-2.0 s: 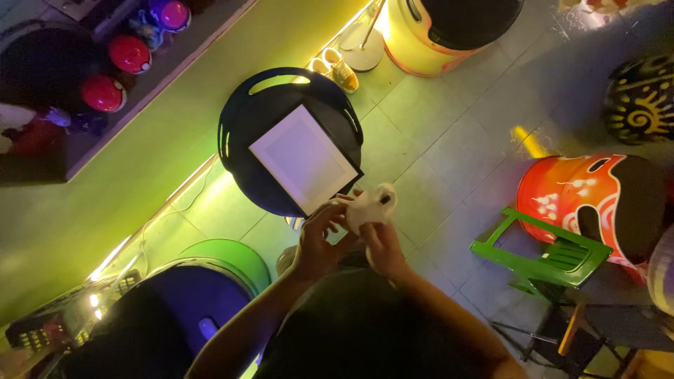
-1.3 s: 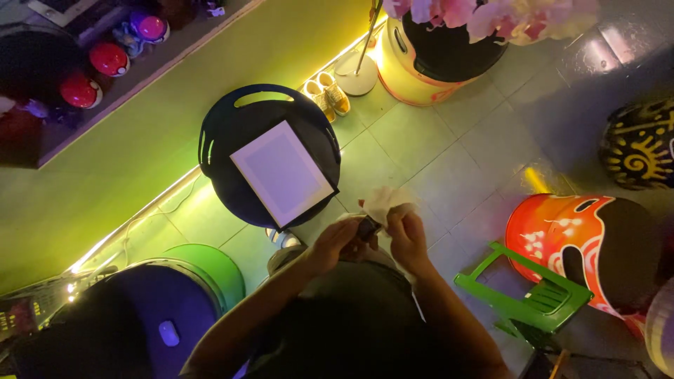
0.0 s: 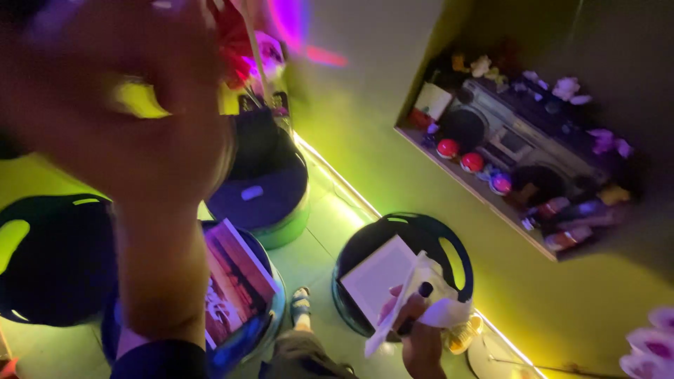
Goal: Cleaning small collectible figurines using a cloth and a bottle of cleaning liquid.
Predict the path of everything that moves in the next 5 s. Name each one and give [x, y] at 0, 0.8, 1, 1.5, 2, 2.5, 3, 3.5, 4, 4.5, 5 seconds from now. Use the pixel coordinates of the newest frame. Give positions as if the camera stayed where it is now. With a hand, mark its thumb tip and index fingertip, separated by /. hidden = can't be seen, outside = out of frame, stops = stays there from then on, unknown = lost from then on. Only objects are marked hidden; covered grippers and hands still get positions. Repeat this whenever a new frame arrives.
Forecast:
white cleaning cloth: [423, 300] [396, 364] outside outside outside outside outside outside outside [379, 375] [375, 377]
small amber bottle with black cap: [415, 306] [389, 365] [381, 377] outside outside [372, 376] [375, 378] [369, 372] [360, 367] [358, 370] outside
left hand: [219, 26]/[162, 27] [387, 359]/[395, 343] outside/[394, 373] outside/[382, 375] [372, 375]/[380, 366] [371, 371]/[381, 358] outside/[387, 368] [375, 372]/[382, 356] [372, 362]/[382, 351] [343, 328]/[347, 333] outside

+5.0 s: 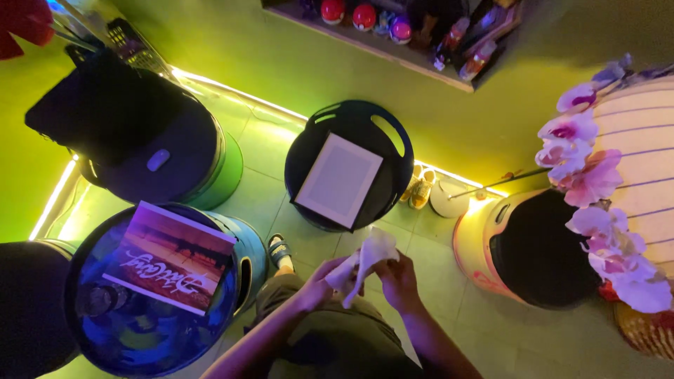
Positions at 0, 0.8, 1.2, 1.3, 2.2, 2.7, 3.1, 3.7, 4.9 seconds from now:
white cleaning cloth: [369, 256] [373, 267] [377, 241] [375, 242] [380, 215] [406, 226] [394, 181] [349, 129] [383, 152]
small amber bottle with black cap: [358, 272] [364, 282] [355, 246] [350, 246] [389, 214] [392, 213] [335, 143] [328, 137] [396, 148]
left hand: [348, 274]/[363, 272] [320, 235]/[326, 243] [351, 259]/[348, 238] [353, 258]/[348, 229] [371, 223]/[373, 220] [376, 209]/[370, 237] [325, 136]/[333, 159] [319, 154]/[323, 157] [364, 83]/outside
right hand: [376, 261]/[367, 251] [387, 259]/[371, 262] [387, 240]/[369, 234] [385, 238]/[373, 222] [379, 229]/[381, 223] [387, 189]/[386, 178] [416, 170]/[420, 158] [353, 132]/[347, 124] [399, 161]/[392, 154]

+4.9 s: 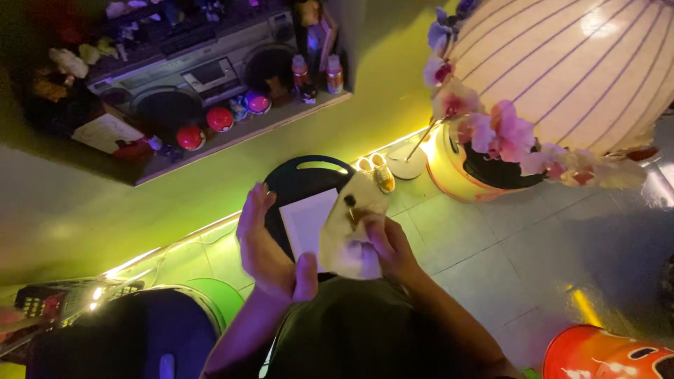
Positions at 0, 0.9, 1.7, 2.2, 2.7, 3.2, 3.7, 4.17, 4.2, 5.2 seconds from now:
white cleaning cloth: [351, 232] [397, 233] [342, 230] [312, 275] [289, 294] [286, 251] [310, 268] [330, 285] [331, 285] [313, 241]
small amber bottle with black cap: [355, 219] [412, 221] [338, 239] [292, 262] [270, 269] [282, 264] [314, 264] [331, 268] [334, 269] [304, 246]
left hand: [312, 247]/[254, 206] [379, 253]/[341, 207] [284, 253]/[248, 215] [263, 261]/[260, 250] [249, 272]/[241, 262] [276, 263]/[259, 258] [299, 251]/[290, 248] [319, 257]/[312, 251] [319, 258]/[313, 251] [304, 240]/[296, 239]
right hand: [368, 227]/[356, 224] [423, 234]/[408, 223] [347, 257]/[336, 239] [322, 257]/[315, 269] [289, 279]/[289, 279] [286, 278]/[285, 266] [326, 268]/[311, 262] [354, 262]/[336, 264] [358, 260]/[340, 263] [313, 263]/[314, 241]

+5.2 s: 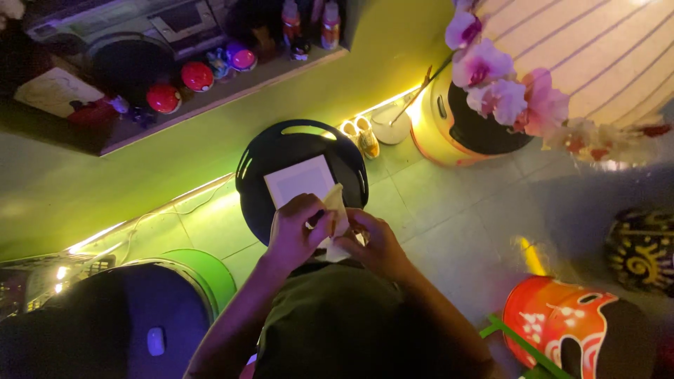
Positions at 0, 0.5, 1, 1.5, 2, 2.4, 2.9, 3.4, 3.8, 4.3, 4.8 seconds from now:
white cleaning cloth: [336, 218] [309, 241] [263, 249] [254, 232] [294, 222] [312, 231] [325, 233] [337, 251] [344, 219] [352, 221] [348, 238]
small amber bottle with black cap: [329, 224] [301, 226] [256, 235] [251, 239] [282, 239] [307, 233] [328, 231] [346, 239] [373, 221] [365, 230] [360, 236]
left hand: [330, 219]/[321, 217] [299, 217]/[292, 214] [250, 223]/[244, 221] [228, 213]/[237, 230] [254, 214]/[260, 228] [303, 220]/[299, 215] [328, 221]/[311, 222] [345, 230]/[326, 230] [319, 220]/[319, 229] [337, 240]/[347, 227] [338, 240]/[357, 243]
right hand: [338, 241]/[336, 217] [314, 237]/[304, 227] [270, 250]/[264, 237] [268, 254]/[253, 225] [296, 254]/[298, 249] [309, 245]/[314, 236] [325, 239]/[322, 224] [332, 252]/[334, 238] [368, 228]/[365, 216] [363, 233]/[361, 217] [367, 233]/[363, 225]

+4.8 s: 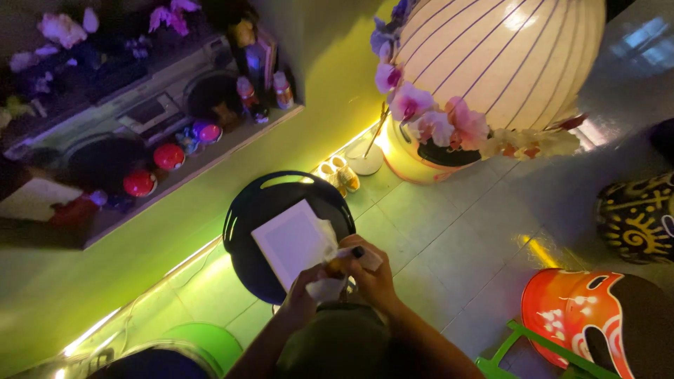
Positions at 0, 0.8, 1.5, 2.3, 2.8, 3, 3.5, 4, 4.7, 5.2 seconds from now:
white cleaning cloth: [331, 268] [357, 259] [343, 254] [241, 330] [193, 324] [198, 329] [218, 306] [297, 282] [354, 264] [356, 273]
small amber bottle with black cap: [342, 263] [374, 244] [357, 246] [211, 319] [167, 312] [172, 315] [218, 294] [286, 269] [341, 251] [339, 259]
left hand: [324, 273]/[343, 271] [364, 275]/[367, 261] [340, 259]/[348, 244] [200, 323]/[196, 303] [152, 313]/[153, 290] [160, 314]/[160, 291] [148, 306]/[90, 277] [238, 266]/[186, 236] [328, 259]/[322, 244] [336, 255]/[327, 249]
right hand: [347, 259]/[342, 253] [372, 236]/[371, 244] [358, 257]/[337, 248] [237, 313]/[225, 310] [205, 311]/[194, 295] [193, 329]/[193, 312] [227, 310]/[215, 281] [301, 262]/[289, 260] [359, 239]/[342, 246] [348, 251]/[346, 267]

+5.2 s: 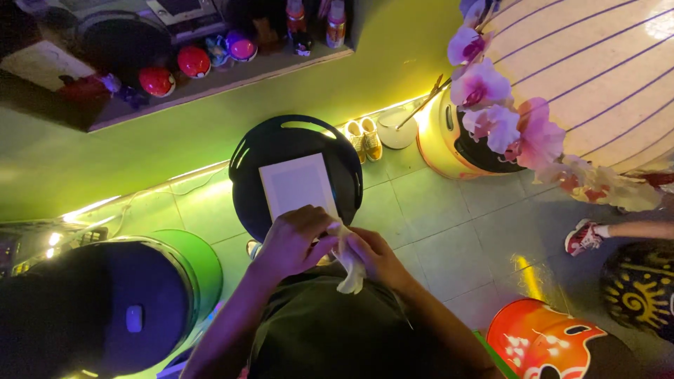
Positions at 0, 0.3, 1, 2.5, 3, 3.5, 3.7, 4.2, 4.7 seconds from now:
white cleaning cloth: [349, 260] [335, 270] [250, 257] [245, 283] [308, 285] [315, 264] [300, 266] [236, 266] [176, 255]
small amber bottle with black cap: [337, 242] [325, 248] [241, 239] [243, 253] [300, 252] [308, 244] [294, 240] [231, 233] [172, 222]
left hand: [337, 240]/[329, 230] [323, 241]/[304, 241] [237, 224]/[226, 224] [233, 240]/[239, 233] [284, 236]/[296, 233] [305, 236]/[306, 224] [277, 230]/[281, 220] [219, 231]/[220, 218] [153, 208]/[155, 198]
right hand: [349, 237]/[341, 250] [334, 243]/[329, 255] [253, 247]/[252, 233] [250, 267]/[246, 263] [324, 254]/[297, 259] [317, 256]/[313, 245] [305, 252]/[296, 241] [232, 249]/[236, 243] [175, 242]/[174, 215]

